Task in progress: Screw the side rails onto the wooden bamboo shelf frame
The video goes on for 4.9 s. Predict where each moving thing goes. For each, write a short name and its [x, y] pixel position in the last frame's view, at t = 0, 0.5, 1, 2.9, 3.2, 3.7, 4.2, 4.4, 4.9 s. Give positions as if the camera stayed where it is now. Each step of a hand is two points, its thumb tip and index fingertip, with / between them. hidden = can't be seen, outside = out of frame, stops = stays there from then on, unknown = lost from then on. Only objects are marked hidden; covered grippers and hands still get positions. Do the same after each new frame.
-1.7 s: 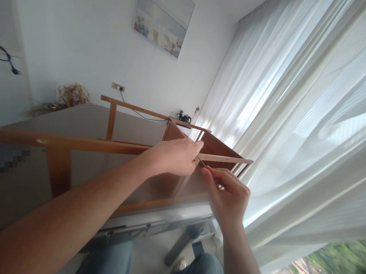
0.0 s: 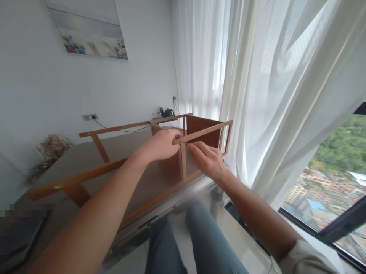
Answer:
wooden bamboo shelf frame: [169, 152] [165, 153] stops
small metal hex key: [188, 144] hidden hidden hidden [191, 163] [173, 144] [170, 144] stops
left hand: [178, 144]/[184, 139] [175, 142]/[179, 136] [170, 143]/[175, 138] [162, 187]/[162, 192] [164, 189]/[164, 197] [157, 157]/[160, 144] [162, 146]/[166, 144] stops

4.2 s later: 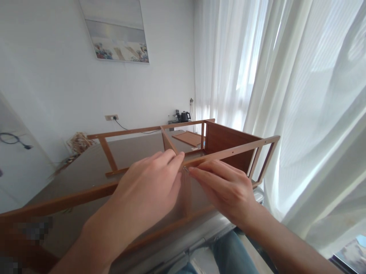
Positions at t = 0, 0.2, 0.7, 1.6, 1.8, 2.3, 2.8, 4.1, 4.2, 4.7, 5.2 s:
small metal hex key: [189, 169] [187, 169] [187, 169] [185, 167] [185, 167] [183, 166] [186, 169] [186, 168] [186, 168] [201, 192] [219, 220]
left hand: [176, 170]/[182, 164] [174, 170]/[181, 166] [175, 170]/[183, 163] [176, 169]/[183, 158] [174, 170]/[183, 158] [171, 172]/[181, 165] [171, 170]/[183, 156] [173, 171]/[184, 155] [169, 189]/[179, 171] [166, 230]/[166, 230] [174, 230]/[166, 234]
right hand: [202, 176]/[189, 173] [203, 175]/[189, 173] [198, 176]/[188, 177] [195, 170]/[200, 176] [193, 169]/[201, 177] [195, 171]/[190, 173] [194, 172]/[187, 173] [193, 176]/[190, 177] [193, 177]/[189, 178] [195, 172]/[193, 177] [225, 221]/[217, 219]

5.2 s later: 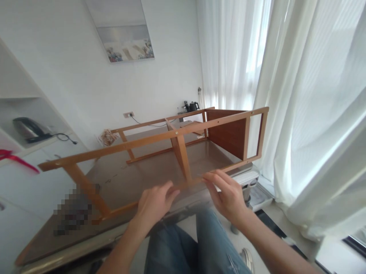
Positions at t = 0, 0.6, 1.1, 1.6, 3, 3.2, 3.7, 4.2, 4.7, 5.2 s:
wooden bamboo shelf frame: [179, 146] [176, 145] [176, 145] [176, 146] [178, 152] [179, 155] [177, 151] [174, 151] [171, 150] [169, 151]
small metal hex key: [202, 179] [191, 182] [189, 180] [190, 178] [190, 190] [190, 191] [192, 181] [195, 169] [181, 150] [180, 150]
left hand: [176, 190]/[171, 193] [176, 185]/[162, 192] [176, 185]/[162, 192] [176, 186]/[162, 193] [177, 191]/[165, 201] [177, 193]/[165, 202] [179, 197]/[171, 205] [180, 194]/[175, 193] [189, 168]/[180, 161] [189, 168]/[181, 162]
right hand: [206, 179]/[200, 178] [196, 187]/[191, 185] [197, 183]/[189, 182] [195, 181]/[192, 184] [193, 191]/[191, 194] [194, 193]/[191, 197] [203, 206]/[195, 205] [201, 175]/[195, 172] [190, 156]/[182, 153] [190, 153]/[184, 153]

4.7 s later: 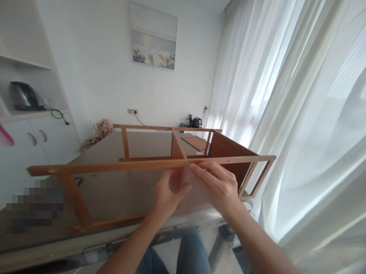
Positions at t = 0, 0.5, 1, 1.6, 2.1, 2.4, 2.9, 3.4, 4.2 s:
wooden bamboo shelf frame: [180, 162] [177, 162] [175, 163] [174, 163] [174, 163] [174, 163] [174, 162] [175, 163] [179, 172]
left hand: [188, 184]/[180, 174] [189, 185]/[181, 176] [189, 185]/[181, 175] [189, 185]/[181, 175] [188, 185]/[181, 175] [188, 185]/[181, 176] [189, 185]/[181, 175] [188, 185]/[181, 176] [167, 214]/[166, 215]
right hand: [197, 174]/[192, 168] [199, 171]/[193, 169] [200, 169]/[191, 168] [196, 167]/[191, 167] [196, 166]/[190, 167] [195, 169]/[193, 167] [194, 168]/[193, 168] [198, 168]/[191, 167] [200, 223]/[195, 224]

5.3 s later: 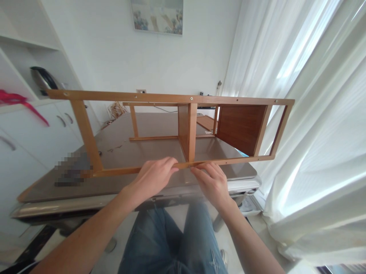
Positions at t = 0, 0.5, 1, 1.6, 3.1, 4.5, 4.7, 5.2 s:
wooden bamboo shelf frame: [187, 131] [188, 131] [188, 131] [188, 133] [185, 142] [182, 137] stops
small metal hex key: [192, 168] [191, 167] [197, 174] [199, 177] hidden [188, 134] stops
left hand: [176, 168]/[175, 167] [176, 167]/[175, 167] [177, 168]/[176, 168] [177, 169]/[176, 170] [174, 178]/[173, 185] [192, 150]/[186, 140] stops
right hand: [197, 172]/[190, 170] [196, 167]/[192, 171] [194, 170]/[192, 172] [194, 172]/[193, 174] [198, 189]/[192, 188] [198, 136]/[192, 141] [197, 136]/[193, 141] [194, 137]/[194, 141]

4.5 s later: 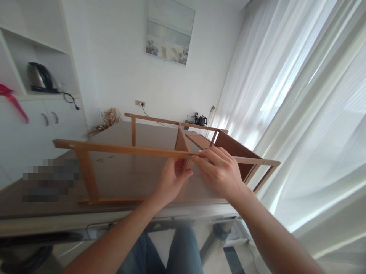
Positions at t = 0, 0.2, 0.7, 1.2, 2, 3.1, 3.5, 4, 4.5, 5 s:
wooden bamboo shelf frame: [182, 156] [182, 156] [181, 155] [182, 155] [182, 155] [183, 160] [184, 154] [186, 149] stops
small metal hex key: [192, 156] [192, 157] [192, 158] [192, 160] [195, 162] [197, 194] [197, 204] [188, 188] stops
left hand: [191, 170]/[185, 159] [191, 170]/[185, 159] [192, 170]/[185, 160] [193, 170]/[185, 160] [193, 170]/[185, 159] [170, 199]/[166, 201] [176, 191]/[172, 188] [179, 187]/[174, 185] [178, 187]/[174, 186] [179, 187]/[171, 191]
right hand: [200, 159]/[194, 163] [200, 158]/[194, 163] [197, 160]/[196, 163] [196, 161]/[196, 165] [195, 160]/[196, 165] [203, 205]/[200, 205] [196, 200]/[190, 199] [193, 192]/[186, 190] [195, 190]/[187, 189] [191, 189]/[190, 195]

